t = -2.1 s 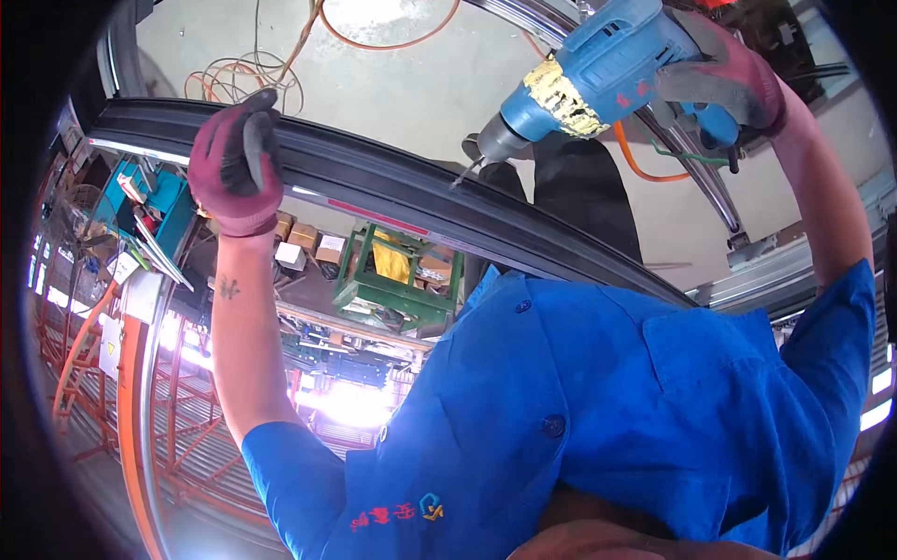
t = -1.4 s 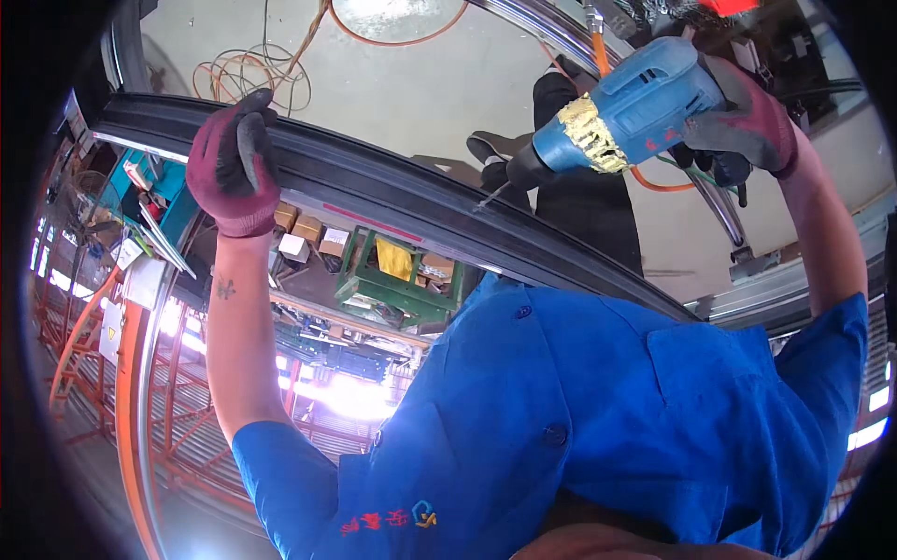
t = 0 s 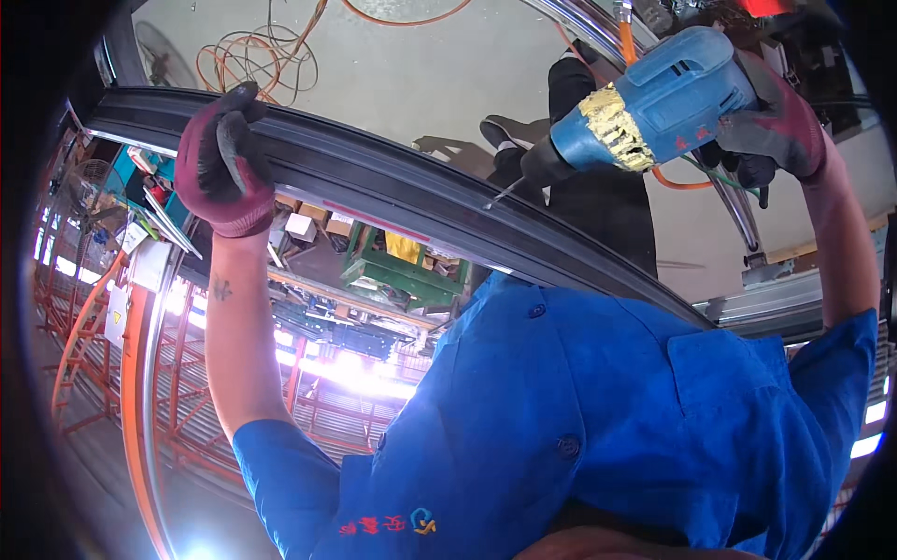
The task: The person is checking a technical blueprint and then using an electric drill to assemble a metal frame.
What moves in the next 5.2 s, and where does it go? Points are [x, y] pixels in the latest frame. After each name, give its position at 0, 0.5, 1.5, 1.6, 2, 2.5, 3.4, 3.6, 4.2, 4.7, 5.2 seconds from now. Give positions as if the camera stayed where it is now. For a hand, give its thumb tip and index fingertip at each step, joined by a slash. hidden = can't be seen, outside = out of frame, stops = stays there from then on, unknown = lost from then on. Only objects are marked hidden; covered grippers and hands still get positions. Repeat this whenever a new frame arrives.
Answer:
blue electric drill with yellow tape: [643, 115] [644, 115] [640, 106] [642, 100] [639, 102] [632, 92] [610, 89] [610, 88] [594, 97] [673, 93] [640, 116]
left hand: [231, 119]/[240, 88] [231, 124]/[238, 89] [231, 124]/[235, 93] [228, 124]/[231, 93] [232, 127]/[234, 94] [228, 117]/[233, 87] [255, 128]/[244, 106] [254, 126]/[246, 103] [256, 136]/[240, 104] [246, 109]/[248, 88] [232, 114]/[235, 93]
right hand: [714, 118]/[685, 40] [722, 131]/[691, 62] [729, 111]/[713, 36] [723, 109]/[709, 30] [705, 109]/[682, 17] [710, 118]/[663, 10] [674, 147]/[609, 49] [668, 144]/[606, 49] [653, 157]/[583, 61] [766, 122]/[719, 15] [738, 144]/[688, 24]

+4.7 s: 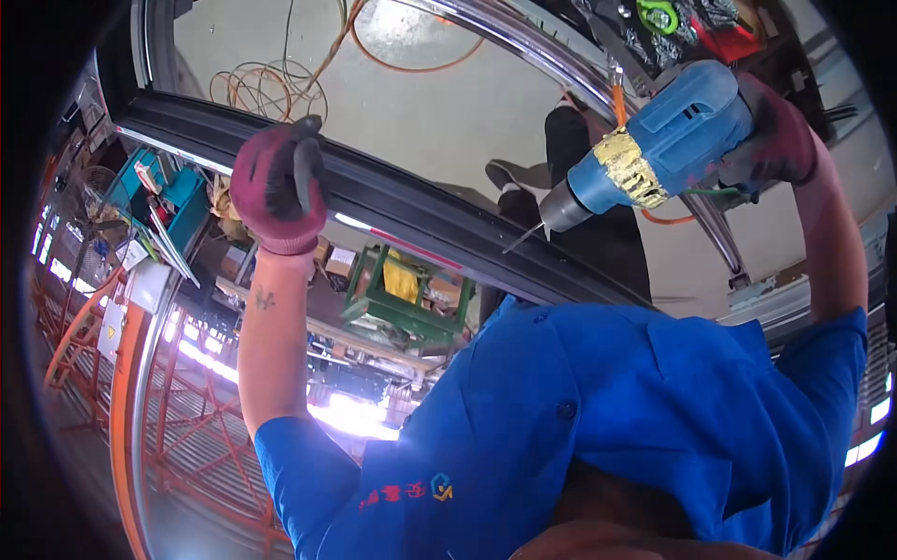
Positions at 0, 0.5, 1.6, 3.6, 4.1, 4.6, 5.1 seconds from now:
blue electric drill with yellow tape: [653, 148] [624, 169] [624, 209] [783, 120] [770, 66] [766, 33] [742, 18]
left hand: [306, 148]/[310, 130] [295, 150]/[299, 132] [298, 148]/[293, 126] [312, 151]/[309, 129] [317, 158]/[313, 137] [319, 154]/[315, 135] [327, 153]/[320, 127]
right hand: [727, 163]/[692, 76] [705, 185]/[666, 88] [699, 263]/[655, 133] [753, 142]/[757, 108] [789, 96]/[745, 52] [756, 41]/[783, 32] [716, 29]/[772, 35]

